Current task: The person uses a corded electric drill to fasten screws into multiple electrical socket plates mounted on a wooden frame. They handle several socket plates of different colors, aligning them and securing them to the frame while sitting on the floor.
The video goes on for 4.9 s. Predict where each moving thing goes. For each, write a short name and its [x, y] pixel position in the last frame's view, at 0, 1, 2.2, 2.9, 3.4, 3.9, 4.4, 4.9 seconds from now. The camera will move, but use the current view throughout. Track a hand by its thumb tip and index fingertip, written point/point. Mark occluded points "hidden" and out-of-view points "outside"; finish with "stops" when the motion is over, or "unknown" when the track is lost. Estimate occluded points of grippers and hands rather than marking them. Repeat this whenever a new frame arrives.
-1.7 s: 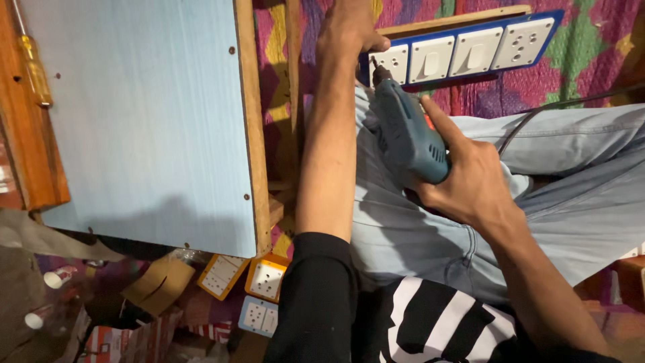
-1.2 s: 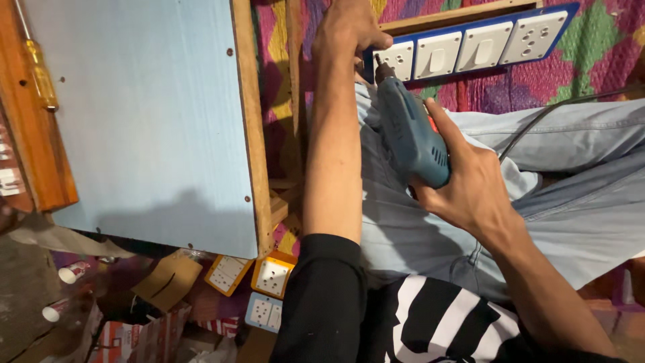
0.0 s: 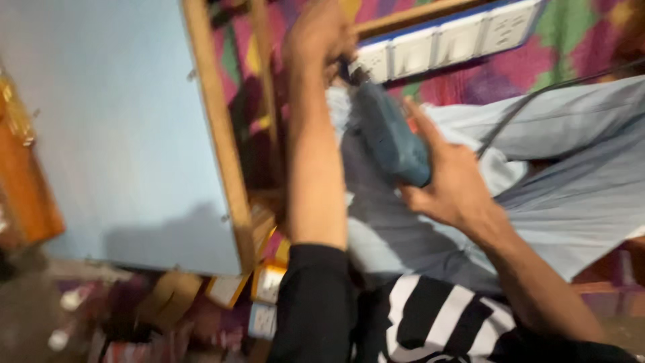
teal corded electric drill: [388, 133] [590, 152] [522, 113] [517, 115] [516, 115] [515, 117] [501, 119] [503, 115]
blue-rimmed socket plate: [443, 42] outside outside outside outside outside outside outside
left hand: [338, 71]/[331, 69] outside outside outside outside outside [401, 10]/outside [399, 16]/outside
right hand: [404, 189]/[410, 98] [556, 219]/[534, 205] [480, 182]/[584, 74] [488, 187]/[541, 83] [482, 181]/[514, 102] [489, 190]/[482, 126] [479, 183]/[466, 155] [485, 181]/[466, 145]

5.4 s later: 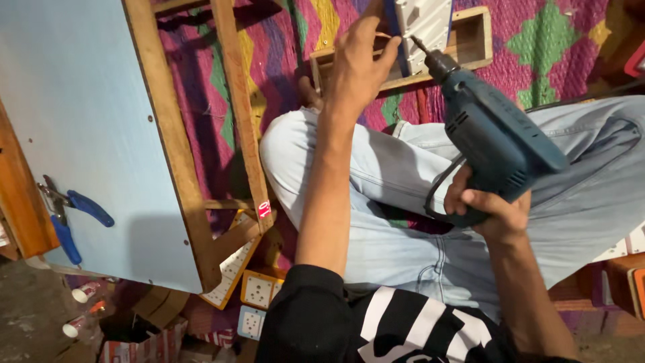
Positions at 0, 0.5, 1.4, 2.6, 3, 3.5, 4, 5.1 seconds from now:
teal corded electric drill: [496, 136] [503, 139] [492, 130] [506, 128] [505, 125] [507, 126] [510, 128] [525, 127]
blue-rimmed socket plate: [423, 18] [429, 23] [428, 38] [426, 42] [425, 50] [422, 56] [420, 61] [416, 59]
left hand: [397, 37]/[384, 27] [403, 42]/[394, 37] [402, 52]/[389, 43] [406, 56]/[392, 51] [408, 58]/[395, 46] [405, 58]/[393, 44] [405, 61]/[393, 45] [402, 68]/[389, 47]
right hand: [471, 196]/[465, 157] [483, 192]/[467, 164] [479, 190]/[466, 155] [486, 186]/[474, 147] [483, 182]/[476, 151] [485, 184]/[477, 144] [486, 172]/[476, 153] [507, 172]/[486, 142]

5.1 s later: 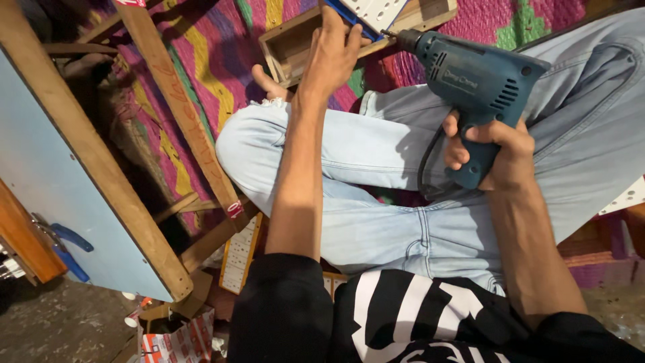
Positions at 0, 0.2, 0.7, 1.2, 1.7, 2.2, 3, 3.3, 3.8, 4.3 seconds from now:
teal corded electric drill: [479, 81] [478, 82] [484, 75] [500, 1] outside outside stops
blue-rimmed socket plate: [371, 8] [371, 10] outside outside outside outside [363, 18] [358, 31] outside outside
long open wooden box: [360, 35] [360, 35] [360, 35] [360, 35] [360, 35] [360, 35] hidden hidden outside outside
left hand: [356, 23]/[337, 2] [357, 24]/[337, 1] [358, 15]/outside outside outside [404, 2]/outside [359, 60]/outside [328, 80]/[320, 6] outside outside

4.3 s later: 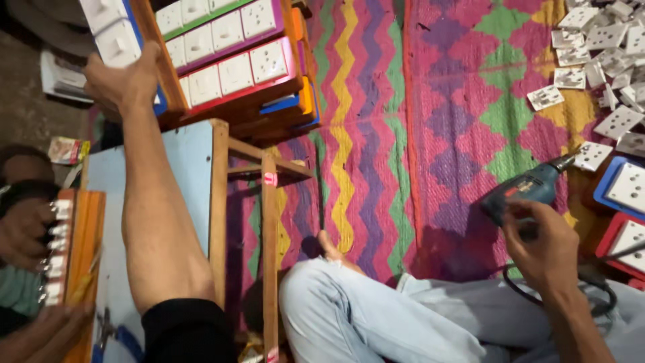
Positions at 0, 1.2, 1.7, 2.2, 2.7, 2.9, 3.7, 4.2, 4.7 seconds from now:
teal corded electric drill: [524, 192] [524, 192] [524, 192] [524, 192] [524, 192] [524, 192] outside [532, 296] [532, 287]
blue-rimmed socket plate: [116, 35] [157, 35] [166, 42] [174, 49] [174, 49] [174, 49] hidden hidden hidden
long open wooden box: [159, 50] [191, 52] [195, 50] [200, 49] [200, 49] [200, 49] hidden hidden hidden
red-rimmed socket plate: hidden hidden outside outside [496, 267] [426, 245] [413, 213] stops
long open wooden box: hidden hidden outside hidden hidden hidden hidden [389, 220] [389, 220]
left hand: [158, 48]/[127, 56] [184, 64]/[163, 36] [500, 318]/[511, 307] [490, 332]/[496, 316] [461, 279]/[477, 212] [415, 263]/[416, 209] [457, 229]/[451, 178] [461, 214]/[477, 179] [461, 209]/[475, 181]
right hand: [508, 219]/[514, 205] [558, 244]/[568, 229] outside outside [487, 286]/[483, 238] [454, 262]/[452, 210] [569, 322]/[599, 272] [511, 329]/[551, 285] [512, 321]/[519, 292]

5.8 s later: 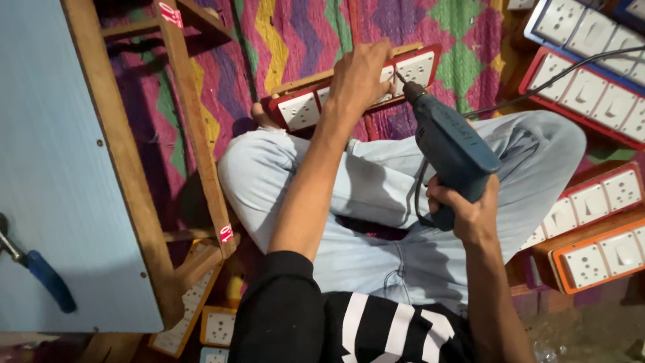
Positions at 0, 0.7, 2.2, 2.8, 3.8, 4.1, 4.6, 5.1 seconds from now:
teal corded electric drill: [451, 146] [449, 151] [408, 160] [386, 162] [388, 157] [381, 160] [353, 162] [347, 158]
left hand: [391, 83]/[384, 57] [394, 86]/[381, 58] [351, 95]/[352, 73] [347, 91]/[349, 73] [342, 92]/[341, 76] [314, 81]/[309, 69] [310, 75]/[307, 70] [305, 69]/[305, 69]
right hand: [437, 188]/[437, 172] [433, 195]/[440, 147] [401, 199]/[414, 145] [370, 206]/[413, 128] [378, 196]/[397, 129] [371, 202]/[392, 130] [350, 205]/[362, 132] [345, 200]/[354, 129]

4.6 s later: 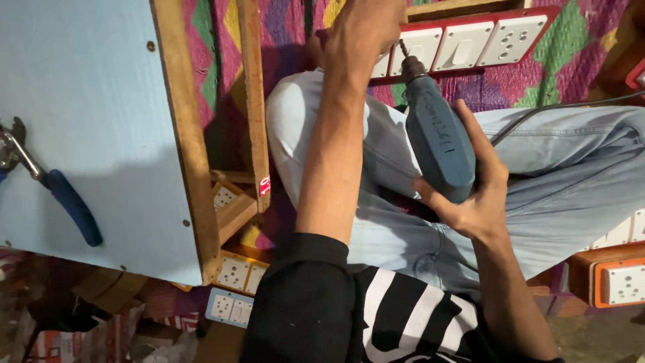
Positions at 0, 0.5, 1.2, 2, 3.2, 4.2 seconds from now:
teal corded electric drill: [439, 136] [435, 130] [419, 127] [412, 130] [384, 133] outside
red-rimmed socket plate: [441, 48] [440, 47] [440, 44] hidden [451, 44] [466, 20]
left hand: [389, 14]/[386, 6] [383, 4]/[382, 4] outside/[374, 6] unknown
right hand: [419, 186]/[461, 102] [416, 179]/[454, 96] [406, 181]/[439, 97] [396, 180]/[427, 98] [376, 181]/[399, 96] outside

